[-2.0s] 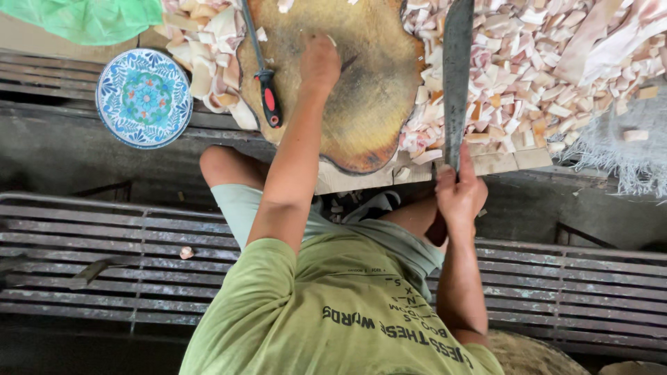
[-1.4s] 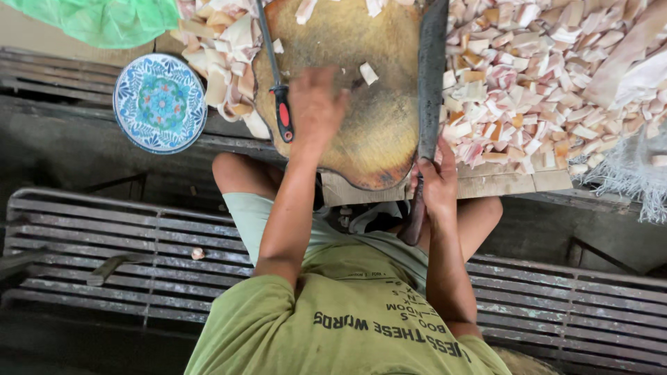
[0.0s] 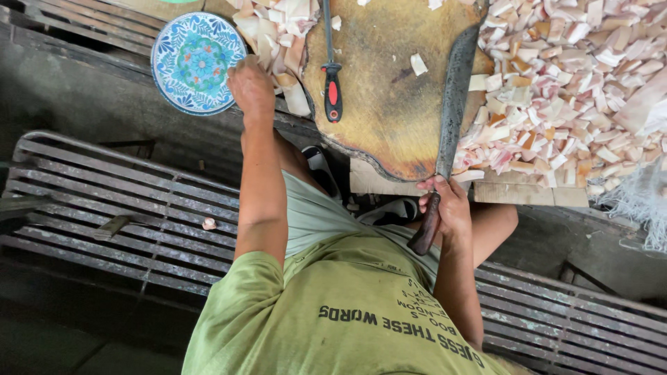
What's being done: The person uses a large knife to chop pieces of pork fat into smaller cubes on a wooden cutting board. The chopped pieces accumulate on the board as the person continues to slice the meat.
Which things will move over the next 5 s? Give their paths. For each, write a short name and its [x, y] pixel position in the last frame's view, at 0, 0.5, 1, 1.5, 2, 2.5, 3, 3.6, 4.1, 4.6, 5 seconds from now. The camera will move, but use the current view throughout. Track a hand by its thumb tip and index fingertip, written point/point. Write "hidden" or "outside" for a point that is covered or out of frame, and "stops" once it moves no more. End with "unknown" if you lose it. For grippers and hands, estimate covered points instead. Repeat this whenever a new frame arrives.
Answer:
large knife with dark wooden handle: [450, 130] [466, 146] [491, 157] [461, 150] [442, 151] [437, 147] [433, 158] [425, 154] [412, 162] [451, 139] [453, 144]
short white pork fat strip: hidden [333, 27] [422, 144] [419, 145] [415, 147] [418, 144] [415, 148] [413, 147] hidden hidden hidden
wide pinkish-white pork fat strip: [296, 99] [296, 99] [296, 99] [296, 99] [296, 99] [296, 99] [296, 99] [296, 99] [296, 99] [285, 79] [275, 59]
left hand: [260, 66]/[257, 63] [334, 59]/[330, 46] [392, 155]/[403, 137] [384, 150]/[401, 143] [389, 149]/[404, 143] [394, 148]/[410, 143] [397, 149]/[409, 143] [400, 160]/[405, 150] [331, 118]/[328, 116] [304, 103]/[281, 88] [288, 76]/[288, 67]
right hand: [440, 177]/[432, 181] [447, 193]/[444, 194] [475, 218]/[499, 197] [465, 218]/[478, 192] [453, 215]/[464, 188] [448, 221]/[457, 191] [444, 220]/[454, 193] [438, 225]/[445, 197] [449, 232]/[449, 207] [455, 187]/[465, 161] [451, 190]/[463, 163]

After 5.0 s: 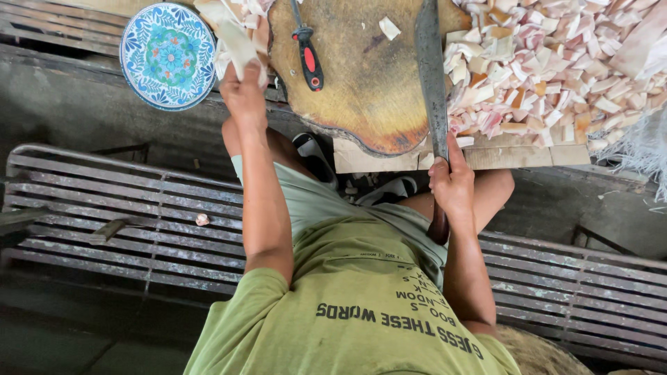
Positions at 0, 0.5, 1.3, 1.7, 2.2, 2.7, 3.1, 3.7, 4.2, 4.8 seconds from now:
large knife with dark wooden handle: [437, 115] [457, 125] [514, 121] [457, 114] [436, 118] [413, 133] [543, 134] [425, 131] [466, 90] [441, 112]
wide pinkish-white pork fat strip: [238, 47] [403, 116] [405, 120] [398, 122] [393, 124] [388, 129] [386, 123] [388, 123] hidden hidden
left hand: [254, 64]/[254, 54] [385, 141]/[391, 113] [366, 133]/[380, 122] [368, 134]/[378, 123] [371, 133]/[379, 122] [369, 131]/[377, 123] [370, 132]/[365, 127] [357, 128]/[357, 123] [259, 74]/[238, 60] [227, 53]/[227, 48]
right hand: [440, 163]/[449, 133] [453, 189]/[470, 160] [489, 196]/[516, 173] [463, 189]/[476, 159] [451, 188]/[460, 160] [439, 197]/[437, 169] [479, 206]/[523, 189] [442, 208]/[451, 179] [463, 153]/[475, 127] [443, 166]/[453, 134]

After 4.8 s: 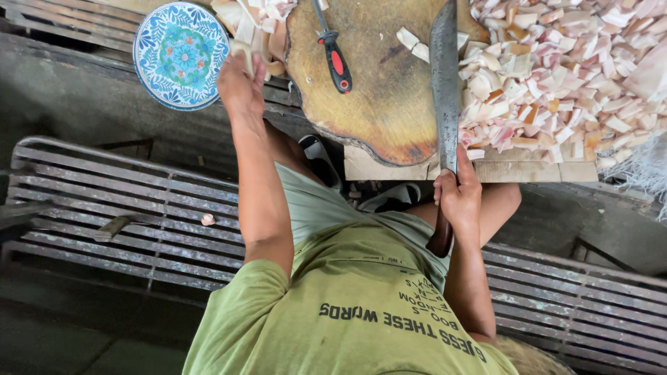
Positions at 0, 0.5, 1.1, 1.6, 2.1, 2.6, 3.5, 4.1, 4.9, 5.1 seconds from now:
large knife with dark wooden handle: [447, 120] [477, 137] [453, 127] [514, 133] [579, 144] [456, 125] [416, 131] [425, 133] [551, 65] [429, 120]
tapered white pork fat strip: [243, 56] [419, 116] [418, 123] [427, 112] [419, 100] [406, 108] [396, 112] [381, 123] hidden hidden
left hand: [237, 54]/[237, 48] [392, 136]/[403, 122] [387, 144]/[394, 135] [410, 124]/[416, 104] [389, 116]/[400, 100] [389, 126]/[395, 113] [375, 123]/[382, 117] [374, 126]/[372, 124] [361, 109]/[358, 99] [349, 104]/[345, 91]
right hand: [447, 174]/[459, 143] [466, 196]/[487, 168] [460, 202]/[472, 171] [499, 197]/[528, 171] [515, 218]/[565, 216] [466, 197]/[477, 167] [441, 200]/[447, 171] [446, 207]/[450, 177] [542, 122]/[559, 92] [462, 185]/[464, 155]

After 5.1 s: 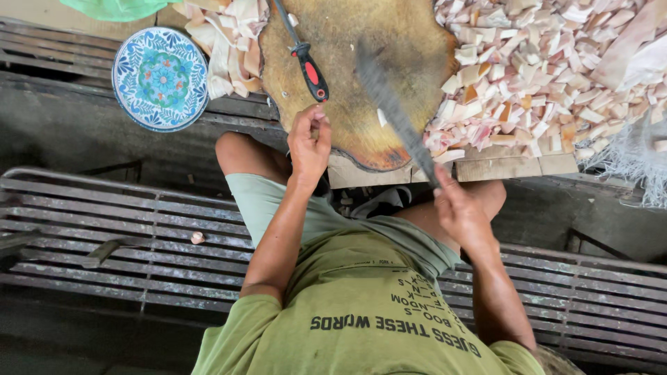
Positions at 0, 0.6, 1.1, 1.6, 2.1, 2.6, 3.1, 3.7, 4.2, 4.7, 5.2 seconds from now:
large knife with dark wooden handle: [404, 130] [392, 76] [397, 71] [430, 98] [484, 154] [525, 153] [465, 138] [469, 143] [472, 143] [472, 141] [450, 138]
long thin white pork skin strip: [219, 71] [219, 71] [206, 44] [320, 73] [410, 152] [405, 155] [401, 148] [400, 144] [402, 143] [397, 142] [389, 145]
left hand: [325, 120]/[320, 107] [213, 79]/[193, 65] [213, 62]/[211, 62] [310, 73]/[315, 58] [385, 162]/[385, 136] [368, 168]/[362, 159] [364, 168]/[366, 160] [366, 152]/[363, 143] [370, 152]/[371, 144] [372, 147]/[374, 142] [373, 142]/[375, 136]
right hand: [441, 191]/[440, 162] [397, 115]/[413, 83] [395, 111]/[412, 82] [422, 145]/[443, 115] [478, 220]/[498, 191] [505, 227]/[534, 203] [476, 207]/[487, 182] [473, 223]/[486, 196] [470, 220]/[486, 194] [469, 217]/[487, 194] [459, 219]/[471, 193]

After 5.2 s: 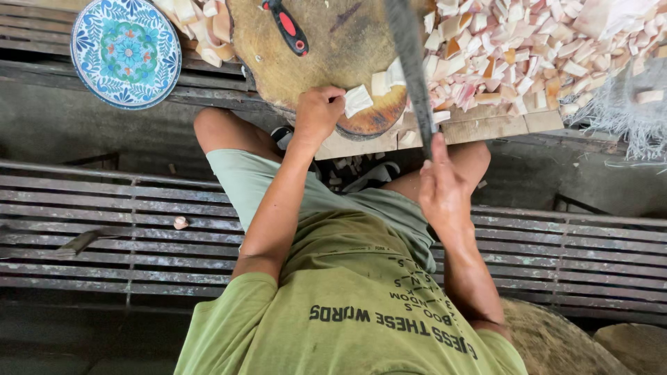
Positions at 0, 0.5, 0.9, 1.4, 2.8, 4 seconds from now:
large knife with dark wooden handle: [417, 83] [403, 90] [372, 114] [373, 121] [379, 13] [445, 126]
long pink and white pork fat strip: hidden hidden hidden hidden outside [381, 91]
left hand: [341, 97]/[343, 92] [344, 98]/[342, 94] [337, 103]/[336, 94] [322, 91]/[322, 85] outside [342, 99]/[354, 90]
right hand: [431, 170]/[440, 139] [421, 171]/[431, 141] [409, 179]/[403, 150] [414, 188]/[414, 160] [383, 65]/[397, 26] [442, 178]/[457, 145]

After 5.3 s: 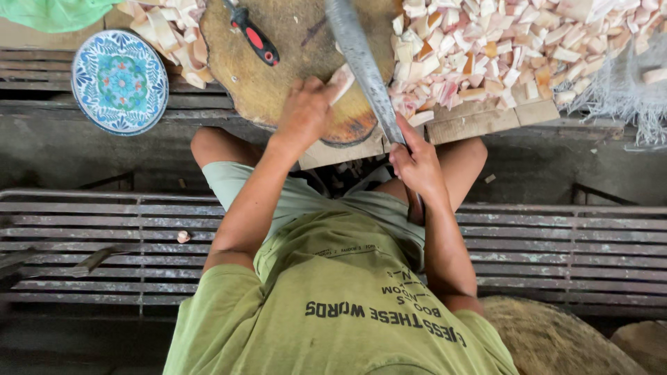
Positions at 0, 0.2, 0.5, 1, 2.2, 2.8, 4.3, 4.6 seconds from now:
large knife with dark wooden handle: [380, 102] [389, 105] [370, 106] [376, 123] [358, 98] [358, 100] [360, 120] [361, 132]
long pink and white pork fat strip: [343, 80] [349, 74] [359, 67] [365, 65] [357, 57] [359, 55] [354, 63] [351, 63]
left hand: [324, 108]/[338, 83] [322, 106]/[330, 93] [335, 75]/[329, 39] [341, 79]/[324, 42] [335, 81]/[312, 50] [334, 84]/[311, 55] [324, 91]/[304, 63] [327, 95]/[306, 63]
right hand: [399, 149]/[398, 114] [404, 156]/[407, 122] [383, 148]/[384, 109] [388, 170]/[392, 136] [367, 130]/[367, 96] [368, 132]/[369, 98] [371, 156]/[371, 123] [375, 172]/[374, 138]

